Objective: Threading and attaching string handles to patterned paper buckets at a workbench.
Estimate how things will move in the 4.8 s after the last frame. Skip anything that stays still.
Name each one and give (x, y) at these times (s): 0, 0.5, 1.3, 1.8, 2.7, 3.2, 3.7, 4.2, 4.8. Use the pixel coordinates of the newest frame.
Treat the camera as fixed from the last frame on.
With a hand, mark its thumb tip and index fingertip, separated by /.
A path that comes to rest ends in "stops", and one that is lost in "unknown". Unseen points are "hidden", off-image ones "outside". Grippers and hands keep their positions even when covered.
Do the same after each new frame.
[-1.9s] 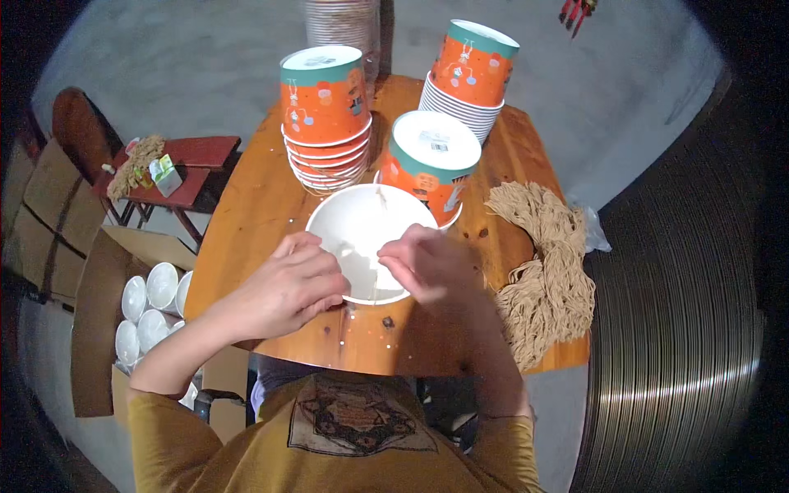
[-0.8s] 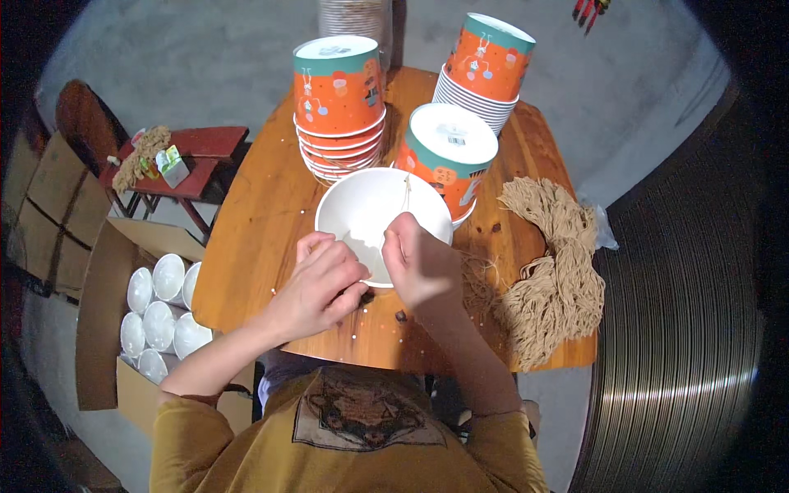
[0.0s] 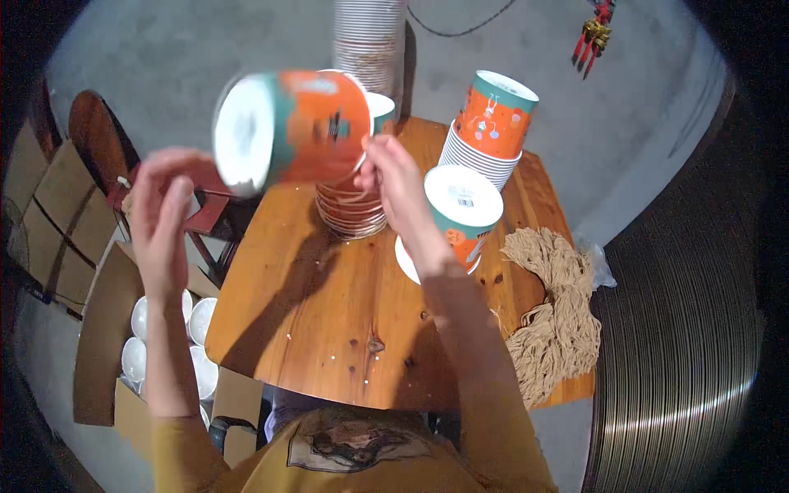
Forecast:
orange patterned paper bucket: (293, 129) (346, 110) (360, 141) stops
orange patterned paper bucket: (459, 216) (459, 216) (459, 216) (454, 213) (533, 169) (505, 147) (477, 167) (490, 180) (490, 180)
orange patterned paper bucket: hidden hidden hidden hidden (431, 170) (294, 162) (347, 271) (392, 288) (367, 310)
left hand: (185, 181)/(193, 161) (301, 258)/(308, 253) (375, 251)/(377, 231) (411, 265)/(399, 229) (417, 167)/(426, 167) (203, 173)/(212, 167) (315, 307)/(320, 295) (372, 352)/(385, 340) (355, 449)/(364, 489)
right hand: (370, 141)/(367, 150) (388, 141)/(382, 147) (451, 226)/(479, 186) (472, 210)/(477, 199) (578, 220)/(597, 208) (554, 206)/(538, 190) (512, 223)/(503, 223) (499, 301)/(511, 308) (552, 262)/(542, 264)

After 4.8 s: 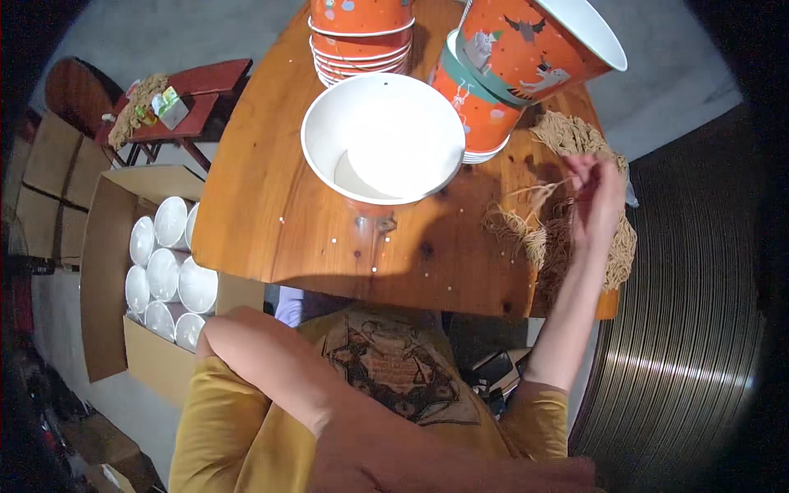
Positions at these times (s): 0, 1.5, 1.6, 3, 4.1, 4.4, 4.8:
orange patterned paper bucket: (382, 145) (400, 134) (397, 134) (407, 139) (369, 144) (367, 143) (374, 145)
piece of tan string: (542, 187) (408, 217) (407, 215) (411, 197) (441, 167) (430, 159) (448, 162)
left hand: (358, 380)/(370, 444) (362, 201)/(374, 179) (361, 202)/(376, 181) (408, 186)/(419, 179) (418, 158)/(430, 164) (424, 157)/(426, 162) (440, 167)/(436, 179)
right hand: (602, 153)/(591, 153) (404, 226)/(413, 223) (403, 224)/(413, 220) (412, 201)/(418, 202) (454, 161)/(450, 167) (439, 157)/(444, 165) (449, 137)/(448, 146)

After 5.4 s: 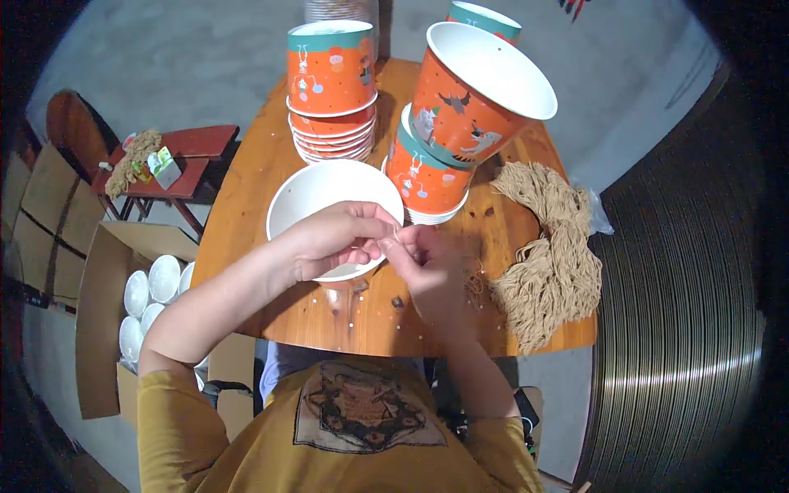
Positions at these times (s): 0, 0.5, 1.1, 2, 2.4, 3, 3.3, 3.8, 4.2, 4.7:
left hand: (389, 230)/(396, 233) (380, 244)/(386, 227) (380, 236)/(397, 205) (375, 239)/(375, 233) (374, 242)/(371, 238) (373, 237)/(378, 228) (378, 239)/(377, 237) (382, 241)/(378, 231) (381, 240)/(382, 218) (383, 243)/(386, 216)
right hand: (384, 244)/(386, 249) (402, 237)/(403, 233) (391, 241)/(394, 236) (390, 240)/(397, 243) (389, 247)/(393, 246) (391, 240)/(395, 243) stops

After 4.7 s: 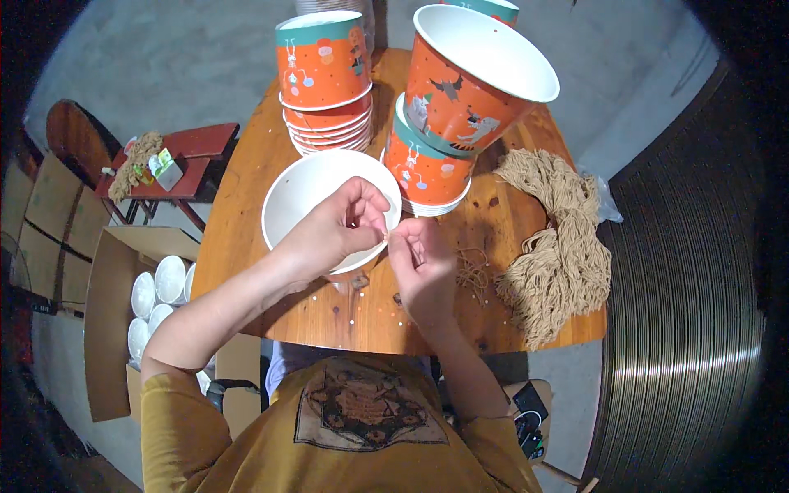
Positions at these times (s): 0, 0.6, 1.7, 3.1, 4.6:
orange patterned paper bucket: (330, 213) (331, 215) (333, 215) (335, 212) (348, 214)
piece of tan string: (390, 234) (388, 234) (399, 249) (403, 249) (339, 237)
left hand: (380, 238)/(383, 210) (379, 239)/(380, 209) (381, 246)/(385, 222) (379, 243)/(372, 234) (327, 246)/(318, 247)
right hand: (394, 238)/(395, 236) (393, 242)/(398, 236) (399, 234)/(396, 242) (383, 253)/(395, 241) (352, 221)/(355, 218)

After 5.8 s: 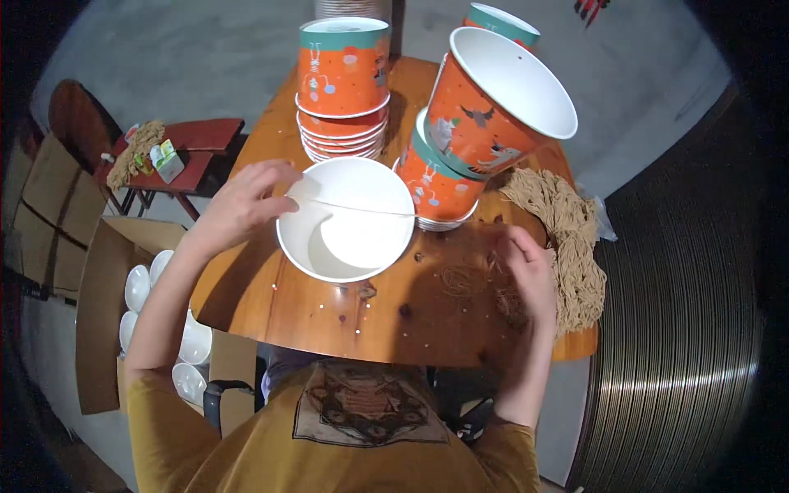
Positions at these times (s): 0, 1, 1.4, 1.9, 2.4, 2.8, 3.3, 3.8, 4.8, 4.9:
orange patterned paper bucket: (345, 221) (334, 219) (334, 219) (334, 219) (329, 216) (329, 217) (327, 217) (316, 190) (314, 197) (315, 197)
piece of tan string: (382, 213) (430, 234) (480, 244) (446, 256) (397, 224) (396, 228) (389, 226) (378, 203) (345, 181) (345, 181)
left hand: (275, 211)/(290, 204) (399, 246)/(407, 243) (424, 258)/(434, 251) (407, 252)/(424, 235) (385, 232)/(400, 212) (394, 221)/(387, 214) (382, 224)/(375, 216) (324, 222)/(348, 193) (324, 237)/(352, 198) (326, 237)/(354, 200)
right hand: (504, 242)/(493, 231) (431, 273)/(427, 276) (516, 232)/(513, 226) (489, 230)/(495, 221) (407, 230)/(413, 212) (405, 230)/(401, 228) (395, 240)/(398, 235) (392, 240)/(398, 235) (370, 222)/(377, 216) (369, 222)/(377, 216)

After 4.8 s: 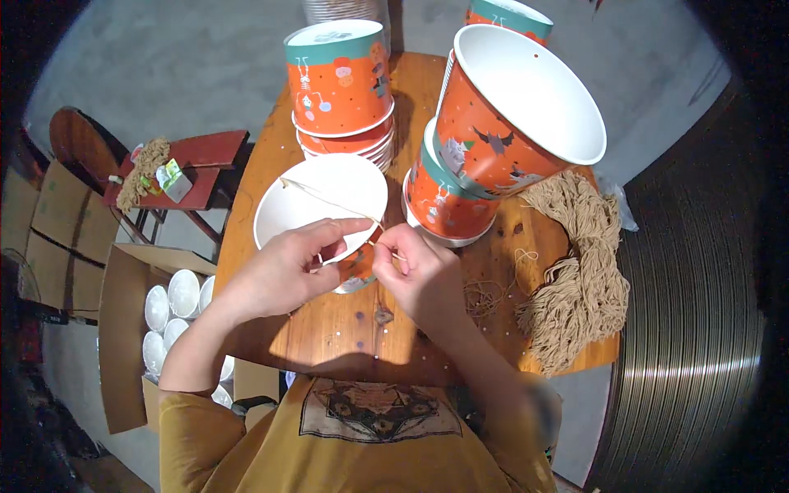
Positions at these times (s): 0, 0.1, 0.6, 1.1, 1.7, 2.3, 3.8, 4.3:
orange patterned paper bucket: (323, 222) (323, 221) (329, 227) (343, 224) (349, 224) (348, 225) (360, 226) (357, 228)
piece of tan string: (351, 211) (352, 210) (354, 215) (376, 194) (375, 200) (377, 200) (421, 253) (407, 248)
left hand: (333, 274)/(361, 227) (336, 273)/(363, 230) (370, 255)/(368, 251) (365, 235)/(365, 236) (377, 266)/(391, 253) (391, 256)/(391, 252) (403, 251)/(407, 247) (405, 248)/(413, 238)
right hand: (382, 252)/(390, 247) (381, 253)/(390, 247) (390, 262)/(397, 256) (405, 268)/(408, 263) (404, 267)/(412, 266) (404, 269)/(408, 260) (401, 256)/(407, 247) (418, 237)/(422, 235)

